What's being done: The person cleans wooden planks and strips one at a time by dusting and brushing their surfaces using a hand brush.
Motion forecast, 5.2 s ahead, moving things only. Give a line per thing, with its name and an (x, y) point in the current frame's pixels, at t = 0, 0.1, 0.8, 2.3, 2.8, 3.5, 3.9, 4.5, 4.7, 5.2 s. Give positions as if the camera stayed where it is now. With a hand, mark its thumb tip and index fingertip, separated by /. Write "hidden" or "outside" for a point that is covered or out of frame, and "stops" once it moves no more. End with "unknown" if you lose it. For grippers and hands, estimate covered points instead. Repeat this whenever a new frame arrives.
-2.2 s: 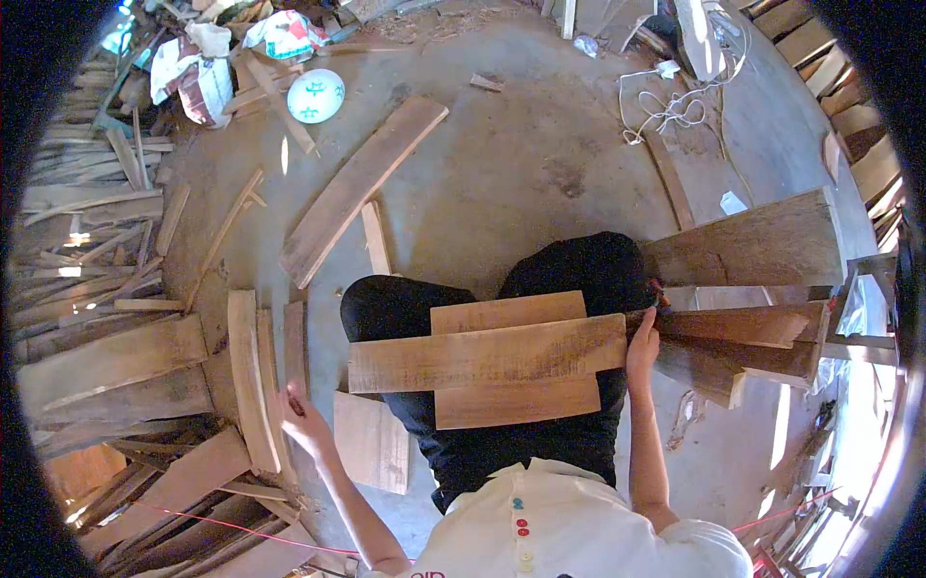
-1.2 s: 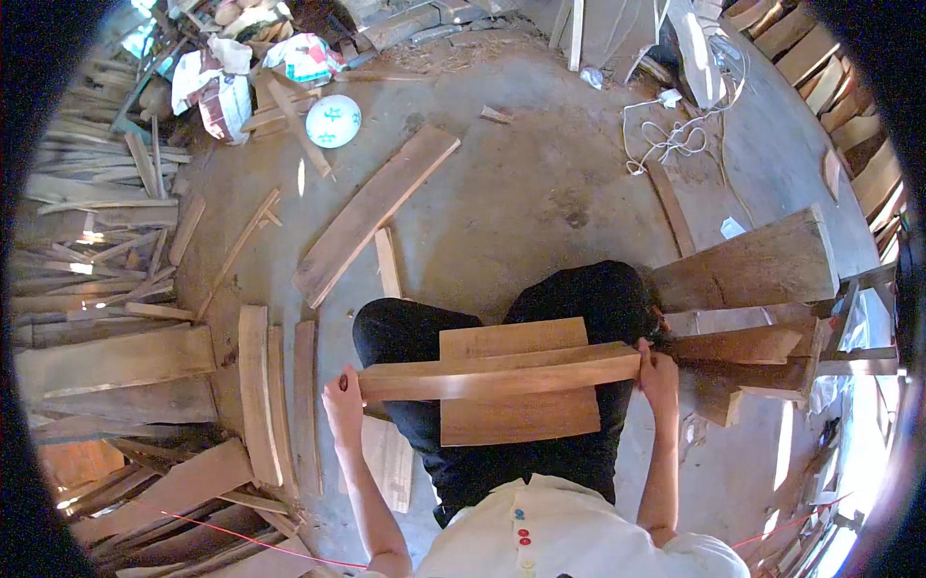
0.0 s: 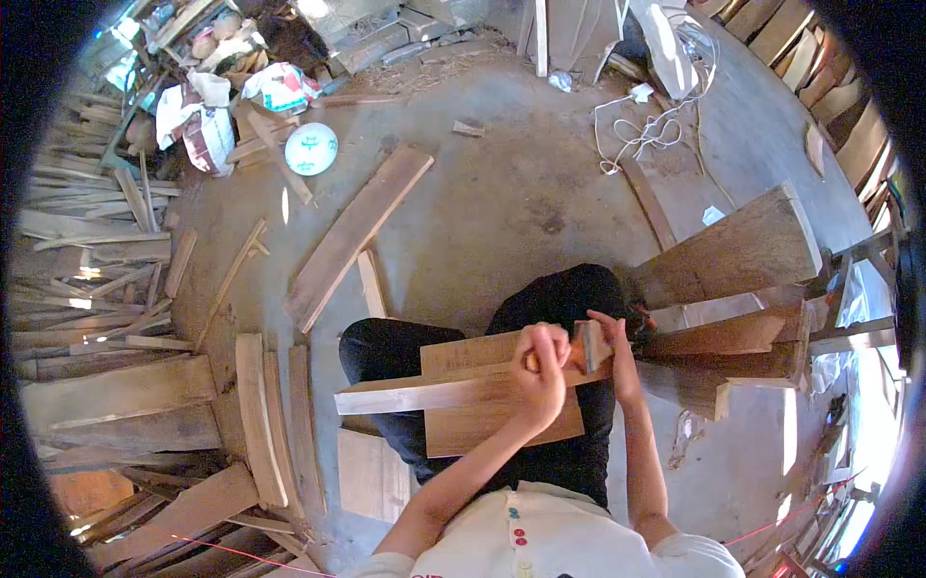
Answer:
wide brown wooden plank: (477, 387) (458, 387) (470, 383) (478, 388) (478, 384) (502, 218) (617, 205) (649, 217) (645, 216) (641, 191)
paintbrush with orange handle: (576, 351) (531, 374) (293, 385) (331, 418) (349, 433) (280, 395) (288, 495) (306, 458) (307, 458) (306, 469)
left hand: (542, 333)/(557, 349) (486, 361)/(506, 375) (256, 385)/(277, 380) (327, 397)/(327, 394) (324, 403)/(336, 403) (269, 368)/(291, 364) (275, 478)/(288, 474) (297, 440)/(314, 440) (300, 439)/(315, 437) (297, 450)/(312, 448)
right hand: (622, 319)/(591, 314) (602, 319)/(584, 319) (616, 317)/(586, 317) (588, 387)/(592, 349) (584, 385)/(594, 351) (570, 252)/(614, 187) (637, 175)/(642, 129) (686, 186)/(699, 153) (675, 180)/(688, 148) (674, 160)/(685, 125)

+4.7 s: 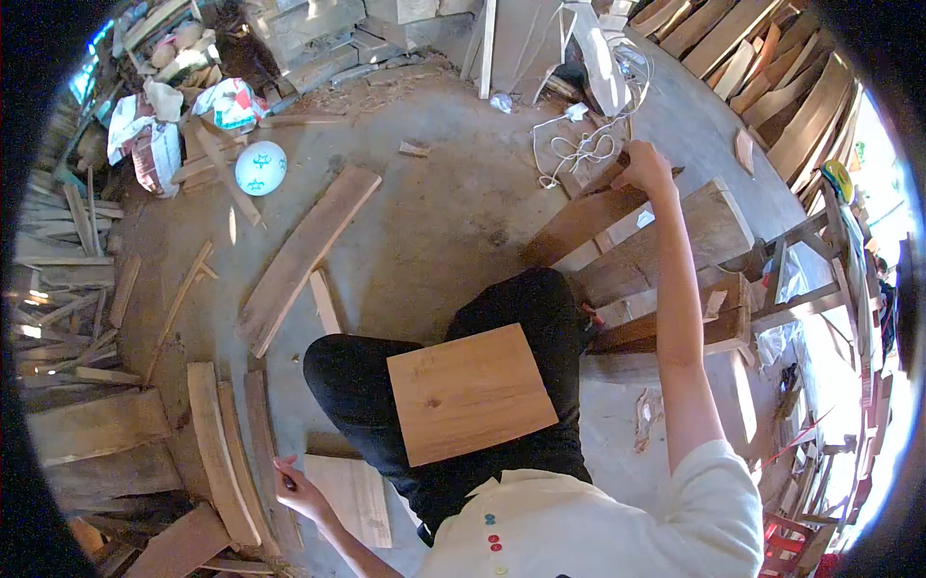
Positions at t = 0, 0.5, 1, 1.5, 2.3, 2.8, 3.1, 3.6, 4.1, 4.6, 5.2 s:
wide brown wooden plank: (590, 220) (587, 198) (533, 188) (521, 209) (508, 208) stops
paintbrush with orange handle: (288, 481) (288, 494) (292, 488) (292, 485) (295, 401) (431, 376) (496, 342) (467, 352) (490, 345) stops
long narrow pale wooden strip: (327, 316) (327, 316) (327, 316) (327, 316) (327, 316) (327, 316) (327, 316) (327, 316) (327, 316) (328, 317) (325, 425)
left hand: (279, 462)/(293, 459) (276, 474)/(290, 471) (282, 466)/(295, 465) (280, 463)/(296, 463) (293, 414)/(307, 391) (419, 427)/(368, 391) (321, 489)/(300, 511) (364, 526)/(383, 548) (360, 528)/(387, 539) (421, 512)/(403, 508) (358, 528)/(355, 531)
right hand: (618, 186)/(628, 158) (617, 168)/(626, 138) (566, 207)/(588, 194) (550, 263)/(566, 256) (438, 318)/(431, 281) (440, 374)/(436, 355) (501, 335)/(495, 321) (472, 348)/(467, 333) (494, 341)/(487, 331) stops

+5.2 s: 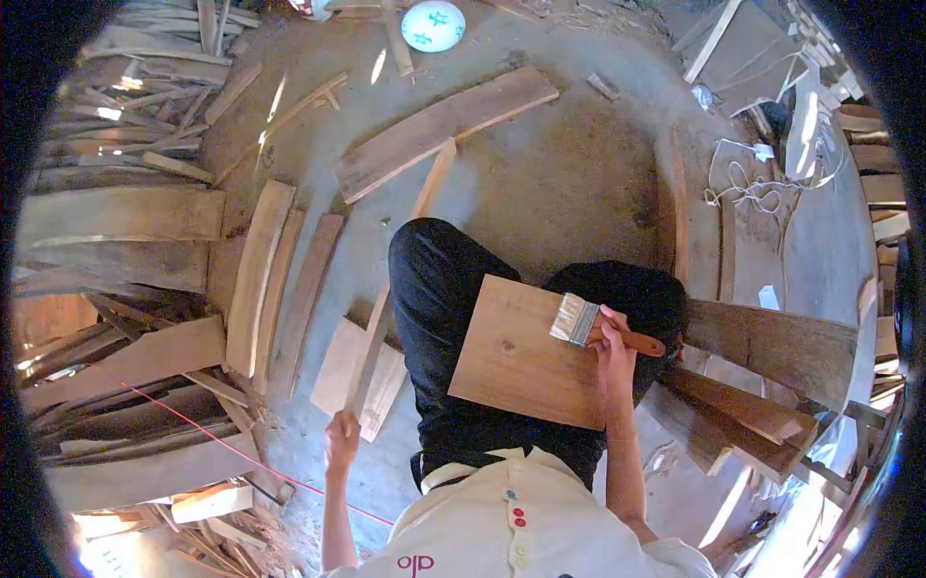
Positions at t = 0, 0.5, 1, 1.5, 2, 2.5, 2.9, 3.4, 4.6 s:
paintbrush with orange handle: (599, 328) (599, 332) (638, 346) (643, 374) (631, 365) (553, 334) (344, 355) (379, 373) (566, 312)
long narrow pale wooden strip: (383, 306) (353, 253) (533, 209) (560, 308) (534, 302) (496, 315) (493, 308) (492, 308) (520, 302)
left hand: (357, 418)/(351, 419) (291, 405)/(289, 427) (418, 325)/(410, 333) (512, 331)/(492, 351) (518, 335)/(478, 325) (350, 333)/(342, 322) (269, 364)/(293, 353) (276, 359)/(293, 352) (294, 347)/(306, 375)
right hand: (608, 325)/(605, 309) (607, 330)/(604, 316) (658, 347)/(649, 329) (659, 373)/(653, 358) (647, 361)/(640, 348) (559, 326)/(562, 318) (348, 375)/(352, 352) (385, 387)/(383, 370) (579, 330)/(582, 318)

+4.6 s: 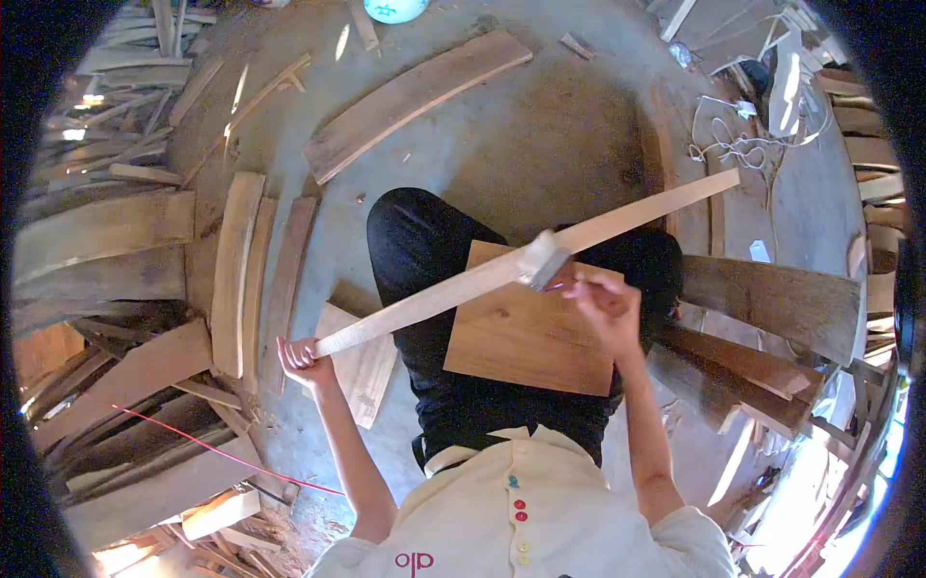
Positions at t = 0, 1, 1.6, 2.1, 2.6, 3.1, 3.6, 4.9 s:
paintbrush with orange handle: (561, 273) (626, 236) (645, 213) (627, 242) (568, 285) (568, 311) (568, 315) (543, 316)
square wooden board: (534, 319) (534, 319) (534, 319) (534, 319) (534, 319) (534, 319) (539, 320) (454, 319)
long narrow pale wooden strip: (509, 267) (531, 261) (545, 253) (547, 260) (509, 272) (497, 290) (537, 286) (498, 294)
left hand: (278, 341)/(294, 368) (281, 333)/(294, 359) (281, 341)/(295, 364) (274, 351)/(301, 339) (303, 333)/(320, 316) (432, 362)/(433, 374) (458, 362)/(453, 363) (378, 388)/(380, 377)
right hand: (577, 291)/(579, 278) (640, 257)/(643, 251) (678, 223)/(671, 213) (659, 223)/(657, 225) (597, 254)/(600, 244) (607, 269)/(607, 262) (601, 276)/(604, 269) (574, 276)/(567, 270)

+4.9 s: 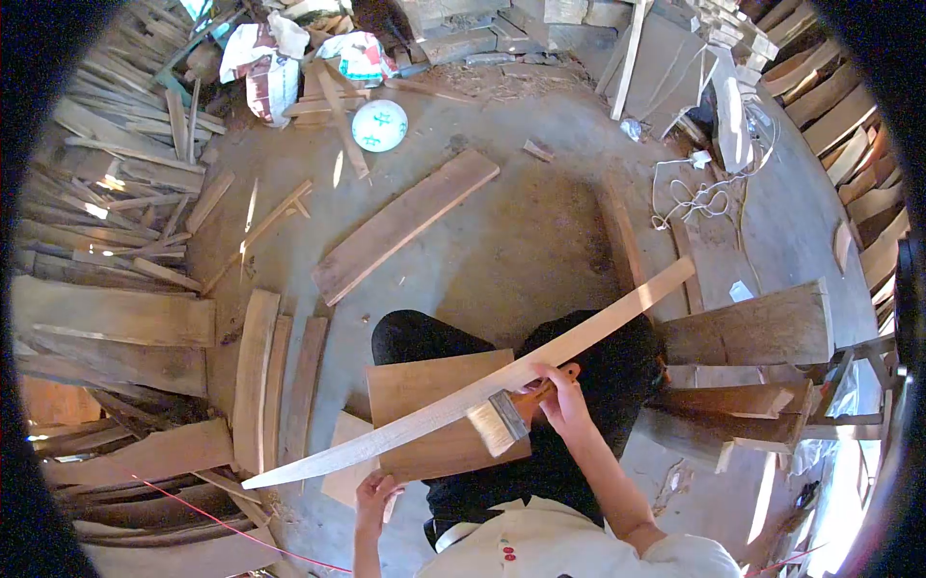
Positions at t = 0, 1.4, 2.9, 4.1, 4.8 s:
paintbrush with orange handle: (522, 405) (566, 406) (502, 382) (637, 300) (485, 402)
square wooden board: (449, 416) (507, 420) stops
long narrow pale wooden strip: (482, 392) (508, 406) (468, 377) (455, 393) (447, 414)
left hand: (389, 477)/(391, 469) (451, 462)/(441, 451) (306, 462)/(326, 466) (277, 468)/(297, 471) (285, 447)/(305, 453)
right hand: (544, 367)/(539, 363) (584, 371)/(586, 362) (521, 372)/(511, 378) (654, 300)/(651, 301) (477, 421)/(484, 405)

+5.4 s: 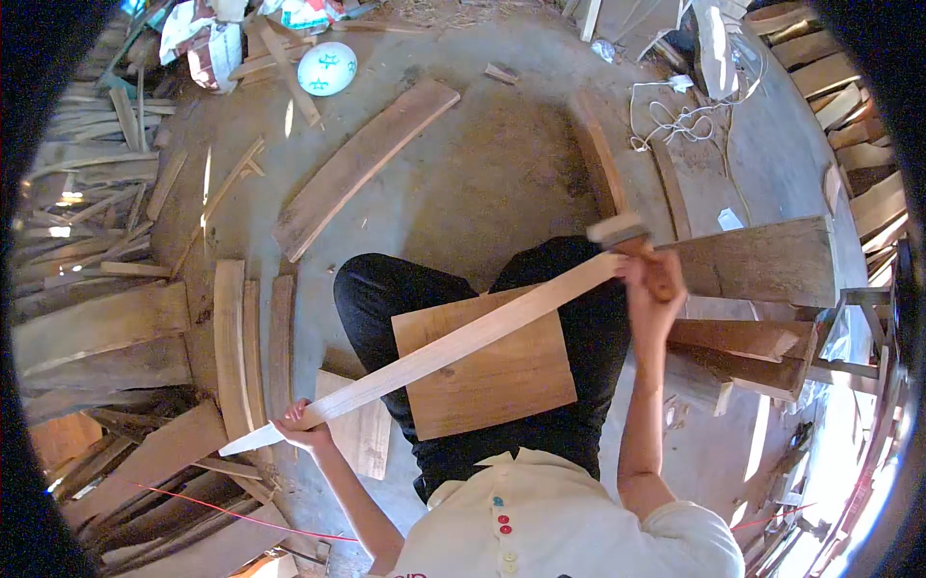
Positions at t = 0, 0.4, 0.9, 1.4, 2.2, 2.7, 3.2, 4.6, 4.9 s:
paintbrush with orange handle: (637, 250) (432, 382) (639, 217) (420, 379) (662, 225) (395, 394) (589, 263) (598, 233) (548, 274)
long narrow pale wooden strip: (430, 358) (446, 333) (438, 337) (439, 336) (436, 343) (442, 339) stops
left hand: (268, 419)/(288, 421) (287, 436)/(306, 437) (278, 438)/(298, 439) (277, 437)/(298, 440) (271, 434)/(291, 435) (297, 422)/(323, 414) (296, 422)/(324, 413) (290, 428)/(313, 421) (289, 424)/(310, 417)
right hand: (632, 262)/(637, 256) (441, 407)/(431, 384) (649, 221)/(652, 220) (435, 403)/(428, 380) (661, 235)/(668, 233) (406, 420)/(403, 400) (599, 274)/(605, 266) (605, 253)/(611, 243) (558, 298)/(567, 285)

